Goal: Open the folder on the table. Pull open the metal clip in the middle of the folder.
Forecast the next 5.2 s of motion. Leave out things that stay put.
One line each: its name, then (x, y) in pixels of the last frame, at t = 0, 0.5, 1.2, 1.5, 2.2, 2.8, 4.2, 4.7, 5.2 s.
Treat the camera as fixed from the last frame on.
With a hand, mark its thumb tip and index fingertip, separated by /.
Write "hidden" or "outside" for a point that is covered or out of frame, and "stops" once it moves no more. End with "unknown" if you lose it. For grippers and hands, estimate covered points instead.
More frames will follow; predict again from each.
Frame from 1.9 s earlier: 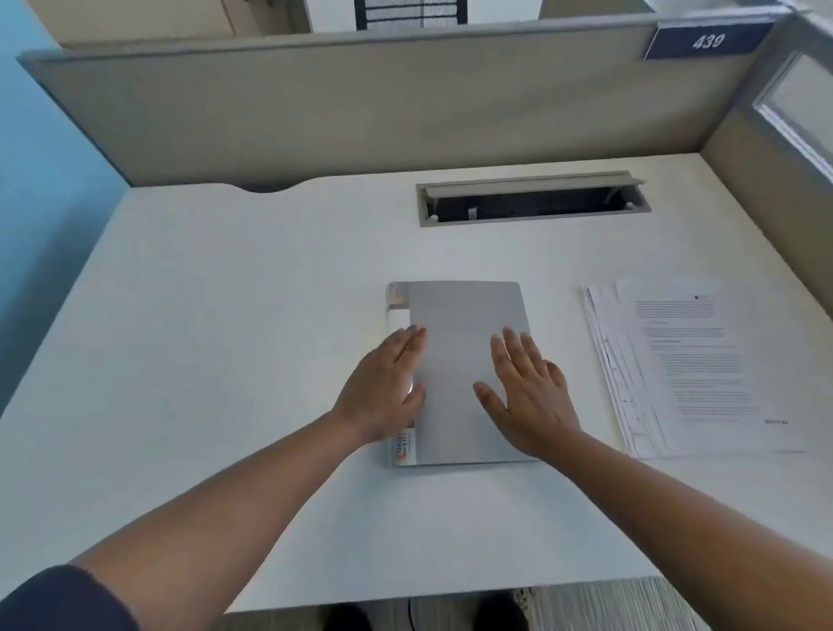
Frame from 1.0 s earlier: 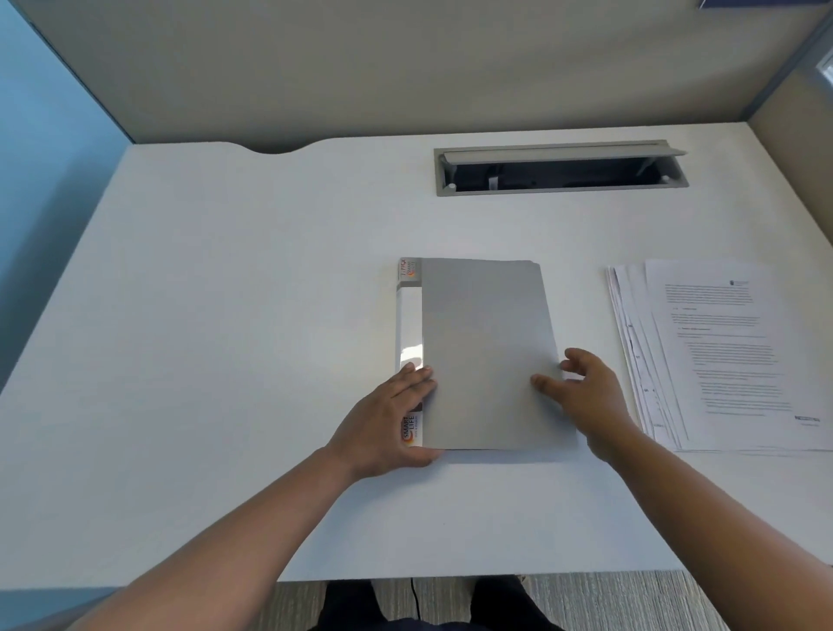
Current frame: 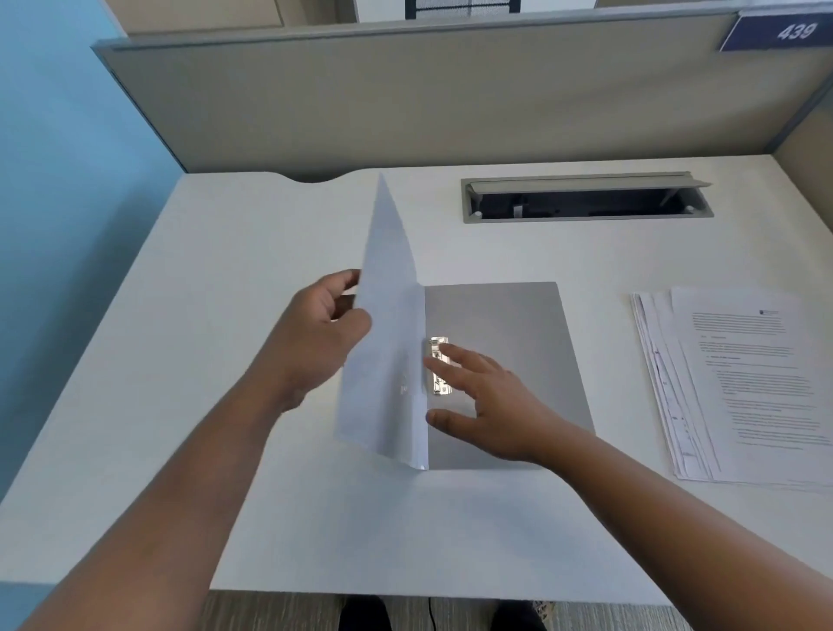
gray plastic folder: (449, 364) (418, 369) stops
left hand: (357, 322)/(382, 282) (293, 374)/(257, 320) (401, 411)/(417, 361) (438, 395)/(425, 347) (437, 385)/(434, 337) (442, 382)/(436, 339) (424, 320)/(432, 323) (411, 331)/(433, 316) (420, 343)/(432, 297)
right hand: (435, 417)/(431, 356) (463, 455)/(462, 382) (465, 457)/(467, 375) (465, 457)/(469, 369) (465, 455)/(468, 368) (465, 455)/(469, 368) (464, 454)/(469, 368) (466, 454)/(470, 368) (464, 437)/(480, 363)

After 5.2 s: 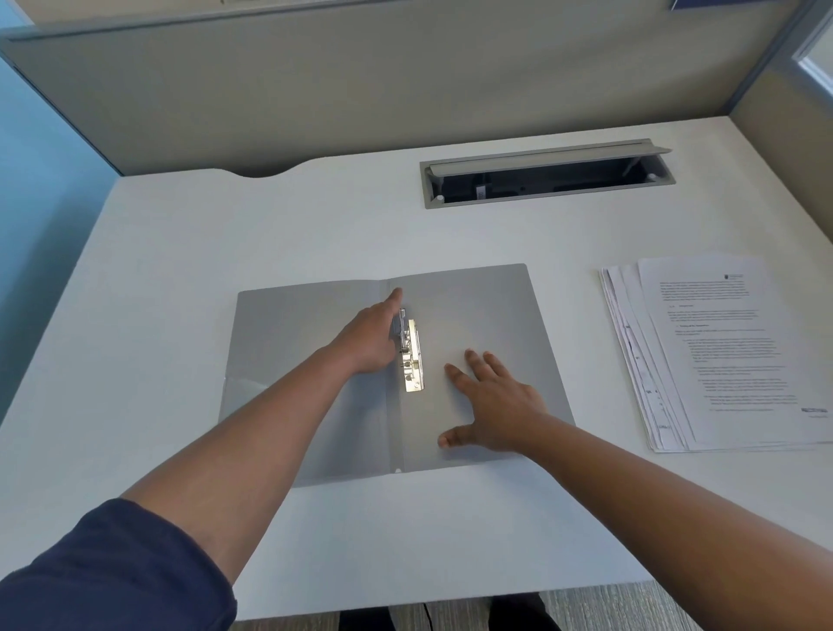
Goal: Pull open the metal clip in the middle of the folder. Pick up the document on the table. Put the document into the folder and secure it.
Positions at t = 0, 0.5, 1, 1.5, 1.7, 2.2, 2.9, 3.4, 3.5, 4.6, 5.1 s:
stack of printed papers: (712, 353) (712, 353) (712, 353) (716, 357) (714, 358) (717, 360) (654, 333) (554, 337) (535, 344) (518, 351) (506, 364)
left hand: (387, 340)/(396, 290) (548, 334)/(548, 302) (651, 362)/(647, 351) (666, 353)/(643, 338) (674, 351)/(647, 336) (689, 351)/(680, 331) (636, 336)/(629, 323) (506, 348)/(493, 331) (487, 353)/(479, 336) (429, 373)/(419, 356) (413, 378)/(414, 369)
right hand: (438, 434)/(450, 355) (648, 372)/(661, 351) (687, 399)/(697, 357) (685, 396)/(696, 353) (684, 395)/(696, 353) (685, 395)/(698, 354) (708, 362)/(752, 320) (624, 342)/(603, 332) (605, 346)/(582, 332) (562, 361)/(551, 346) (543, 367)/(530, 342)

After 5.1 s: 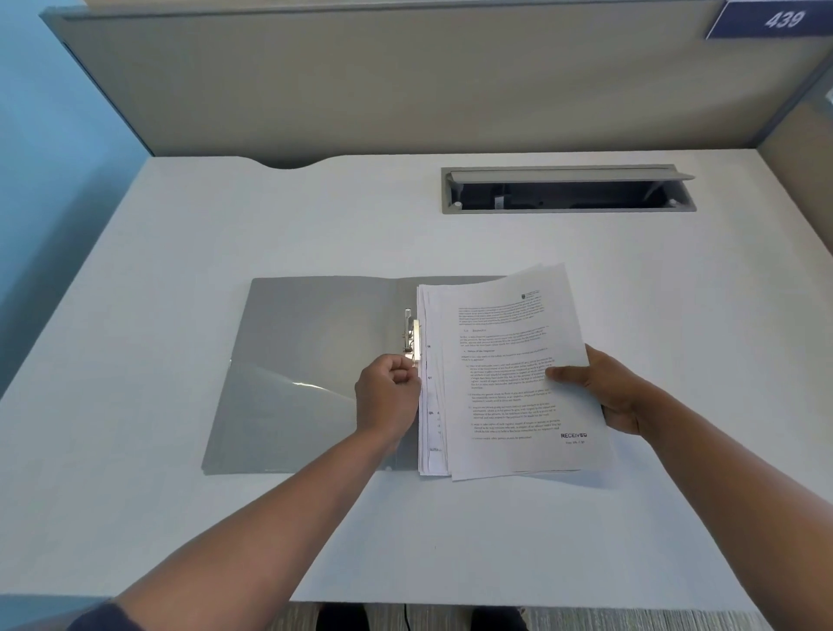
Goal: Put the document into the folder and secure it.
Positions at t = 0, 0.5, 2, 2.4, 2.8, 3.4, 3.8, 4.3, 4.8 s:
stack of printed papers: (508, 373) (498, 360) (482, 362) (482, 361) (483, 361) (482, 367) stops
left hand: (413, 378)/(415, 368) (401, 373)/(404, 349) (398, 340)/(391, 312) (406, 321)/(408, 299) (422, 297)/(426, 260) (423, 297)/(422, 276) (417, 302)/(429, 270) (425, 301)/(423, 270) (421, 300)/(407, 290)
right hand: (545, 380)/(534, 354) (541, 371)/(531, 342) (463, 394)/(479, 344) (477, 425)/(514, 358) (516, 469)/(542, 378) (521, 461)/(543, 388) (518, 461)/(543, 394) stops

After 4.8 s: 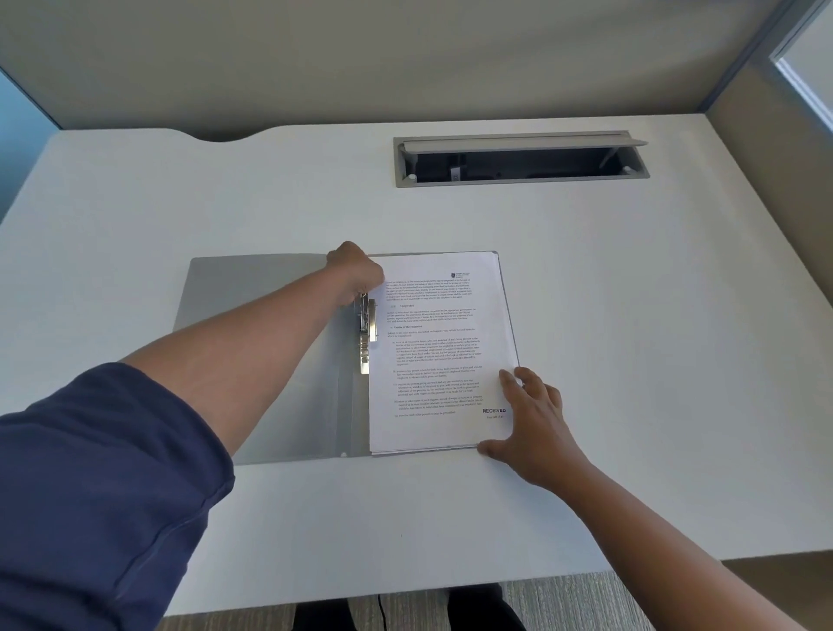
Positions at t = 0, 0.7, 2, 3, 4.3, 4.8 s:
left hand: (377, 281)/(361, 271) (501, 368)/(512, 331) (484, 390)/(507, 355) (495, 419)/(508, 371) (397, 450)/(375, 397) (388, 452)/(381, 434)
right hand: (476, 441)/(508, 365) (483, 443)/(521, 389) (502, 449)/(519, 389) (502, 448)/(519, 383) (504, 448)/(513, 392) (505, 446)/(508, 402)

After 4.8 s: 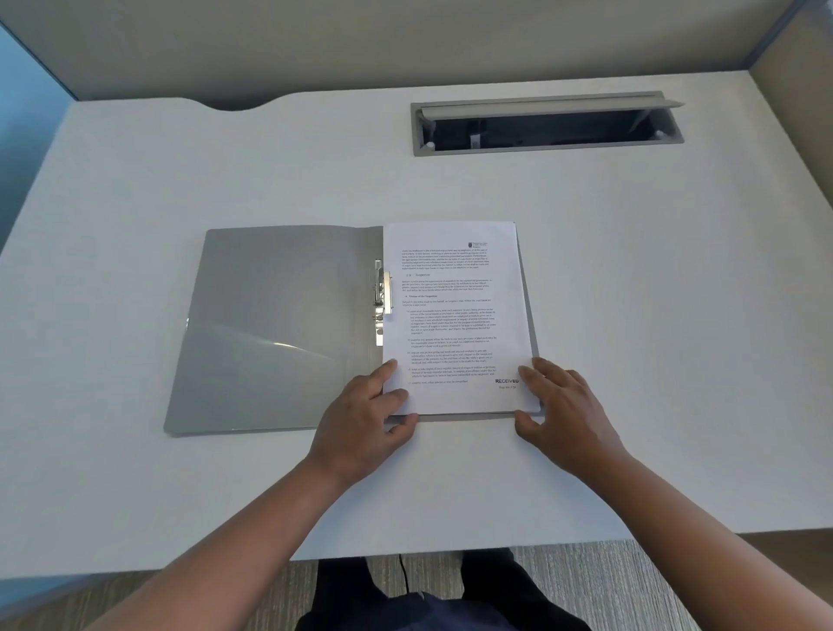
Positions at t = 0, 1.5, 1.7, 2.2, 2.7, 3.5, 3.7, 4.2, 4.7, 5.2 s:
left hand: (406, 422)/(399, 405) (420, 419)/(387, 352) (420, 418)/(386, 351) (409, 405)/(386, 355) (405, 399)/(393, 366) (392, 274)/(386, 259) (377, 244)/(371, 228) (379, 244)/(385, 241) (374, 253)/(398, 234) (376, 250)/(402, 233)
right hand: (523, 418)/(526, 375) (514, 403)/(520, 355) (518, 398)/(515, 361) (516, 395)/(522, 351) (514, 390)/(523, 352) (492, 293)/(511, 264) (504, 270)/(513, 261) (518, 263)/(525, 252) (514, 258)/(519, 249) (511, 264)/(507, 250)

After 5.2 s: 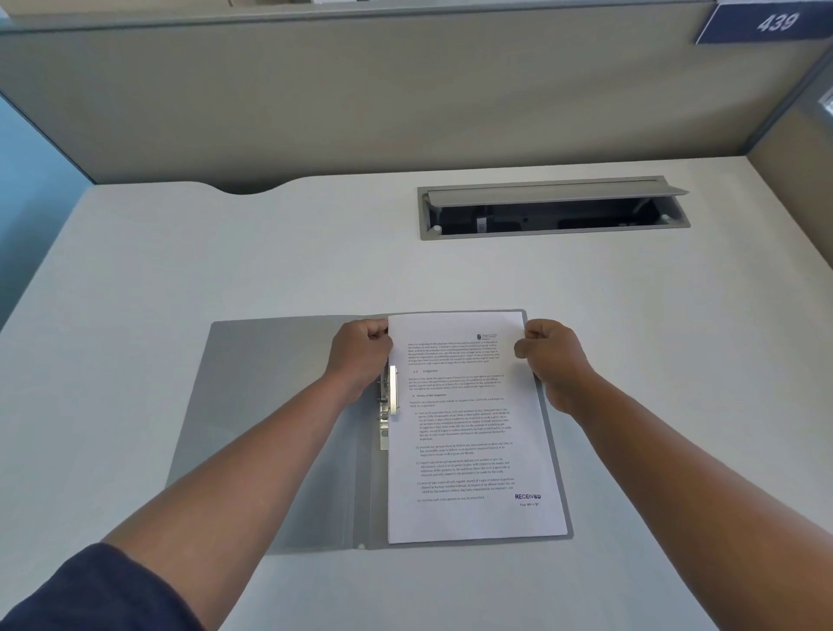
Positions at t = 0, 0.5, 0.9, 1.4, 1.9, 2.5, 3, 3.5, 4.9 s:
left hand: (381, 343)/(409, 328) (381, 344)/(400, 340) (389, 343)/(399, 328) (415, 332)/(405, 300) (470, 341)/(463, 308) (467, 339)/(463, 312) (467, 338)/(462, 315) (467, 341)/(463, 317) (383, 467)/(372, 442)
right hand: (523, 358)/(520, 347) (520, 357)/(515, 333) (520, 360)/(516, 334) (512, 400)/(517, 354) (518, 542)/(515, 456) (520, 535)/(513, 473) (518, 532)/(514, 474) (519, 534)/(515, 479) (546, 441)/(557, 447)

